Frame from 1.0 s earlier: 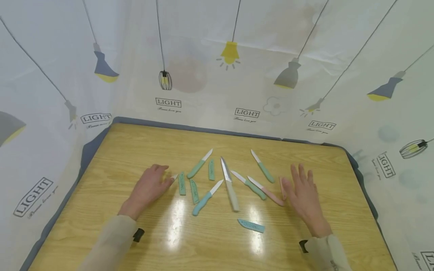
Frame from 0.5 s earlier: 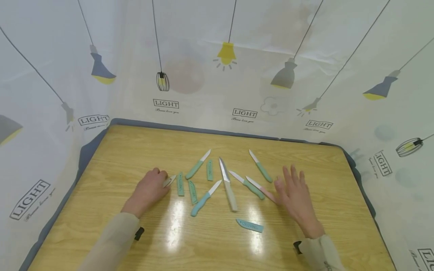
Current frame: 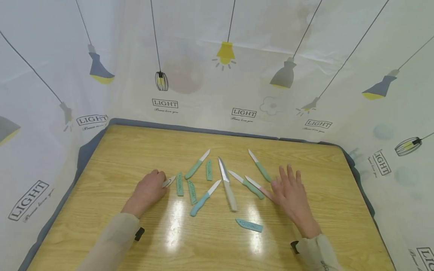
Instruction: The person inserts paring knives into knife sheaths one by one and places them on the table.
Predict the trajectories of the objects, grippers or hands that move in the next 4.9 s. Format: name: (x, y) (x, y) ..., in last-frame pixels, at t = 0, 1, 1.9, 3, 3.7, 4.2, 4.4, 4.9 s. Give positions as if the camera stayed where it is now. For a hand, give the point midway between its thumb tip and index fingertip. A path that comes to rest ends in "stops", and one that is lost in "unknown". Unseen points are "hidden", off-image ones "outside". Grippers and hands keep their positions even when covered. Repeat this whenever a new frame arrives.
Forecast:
cream knife sheath: (167, 183) (186, 179) (193, 176) (194, 177) (196, 174) (196, 172) stops
cream-handled steel knife: (227, 184) (227, 184) (227, 184) (232, 180) (244, 184) (243, 192) (240, 193) (235, 194)
left hand: (168, 183) (191, 170) (195, 169) (200, 167) (199, 164) (200, 163) stops
right hand: (275, 172) (246, 177) (229, 189) (234, 188) (247, 194) (242, 198) (241, 198) (235, 195)

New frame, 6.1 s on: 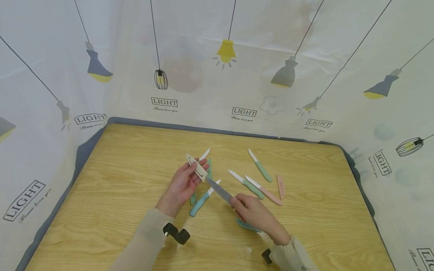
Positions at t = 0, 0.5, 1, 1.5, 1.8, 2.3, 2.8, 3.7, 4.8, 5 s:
cream knife sheath: (197, 168) (200, 167) (203, 167) (206, 167) (206, 167) (206, 166) (207, 166) (208, 167) stops
cream-handled steel knife: (231, 200) (230, 202) (227, 204) (227, 203) (227, 200) (225, 196) (224, 193) (222, 189) stops
left hand: (199, 159) (203, 159) (206, 159) (209, 160) (209, 160) (209, 159) (210, 160) (212, 161) stops
right hand: (231, 201) (229, 203) (227, 205) (226, 204) (226, 201) (224, 194) (223, 192) stops

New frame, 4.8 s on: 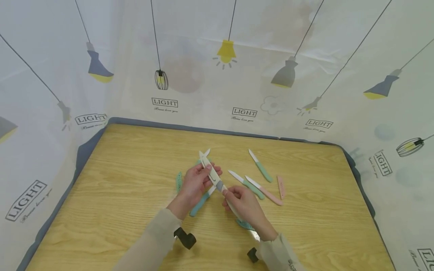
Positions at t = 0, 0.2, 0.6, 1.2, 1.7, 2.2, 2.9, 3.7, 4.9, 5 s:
cream knife sheath: (210, 169) (210, 169) (211, 170) (214, 171) (214, 172) (214, 174) (255, 168) (291, 172) stops
cream-handled steel knife: (224, 190) (224, 190) (225, 189) (226, 188) (225, 187) (225, 189) (264, 186) (297, 187) stops
left hand: (213, 163) (213, 163) (214, 163) (216, 165) (217, 166) (216, 166) (203, 166) (182, 166) stops
right hand: (224, 190) (224, 190) (224, 189) (225, 188) (224, 187) (225, 189) (261, 183) (295, 185) (297, 184) (298, 184)

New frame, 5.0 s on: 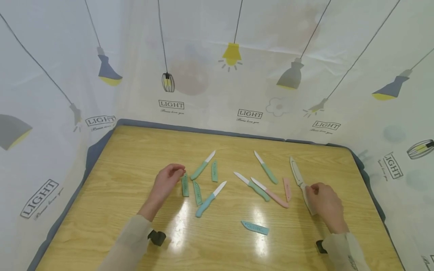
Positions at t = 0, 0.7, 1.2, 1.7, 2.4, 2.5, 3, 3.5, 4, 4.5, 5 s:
green knife sheath: (185, 186) (186, 185) (184, 183) (183, 180) (188, 175) (190, 174) (192, 179) stops
left hand: (185, 167) (187, 177) (186, 181) (183, 181) (191, 174) (193, 172) stops
right hand: (305, 186) (300, 183) (297, 182) (293, 182) (287, 180) (286, 180) (282, 179) (274, 170) (266, 164) stops

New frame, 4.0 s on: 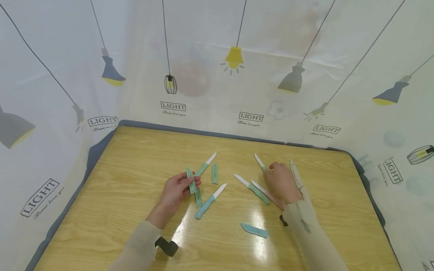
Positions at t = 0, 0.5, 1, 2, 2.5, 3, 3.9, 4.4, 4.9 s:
green knife sheath: (191, 181) (191, 181) (192, 181) (199, 180) (204, 179) (208, 177) (211, 175) stops
green-handled paring knife: (264, 169) (264, 169) (266, 169) (265, 181) (255, 193) (247, 201) (230, 207) stops
left hand: (196, 173) (195, 174) (197, 173) (203, 173) (208, 172) (212, 170) stops
right hand: (266, 167) (264, 169) (265, 170) (263, 182) (255, 191) (246, 197) (229, 203) stops

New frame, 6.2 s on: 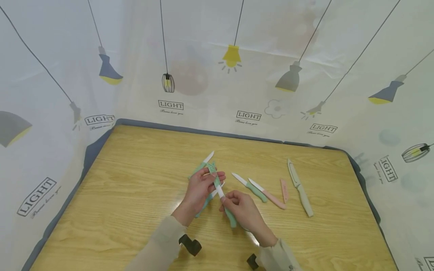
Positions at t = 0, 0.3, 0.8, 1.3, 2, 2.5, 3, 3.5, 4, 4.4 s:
green knife sheath: (214, 176) (215, 177) (216, 177) (216, 178) (216, 180) (216, 181) (218, 184) (234, 176) (265, 177) (291, 176)
green-handled paring knife: (225, 203) (224, 202) (224, 199) (223, 198) (222, 197) (222, 197) (224, 200) (240, 193) (270, 193) (296, 191)
left hand: (218, 169) (218, 169) (219, 170) (218, 170) (218, 169) (218, 171) (219, 173) (211, 171) (195, 168) (185, 167)
right hand: (222, 196) (221, 195) (221, 193) (220, 192) (221, 195) (220, 196) (224, 195) (240, 193) (268, 191) (292, 190)

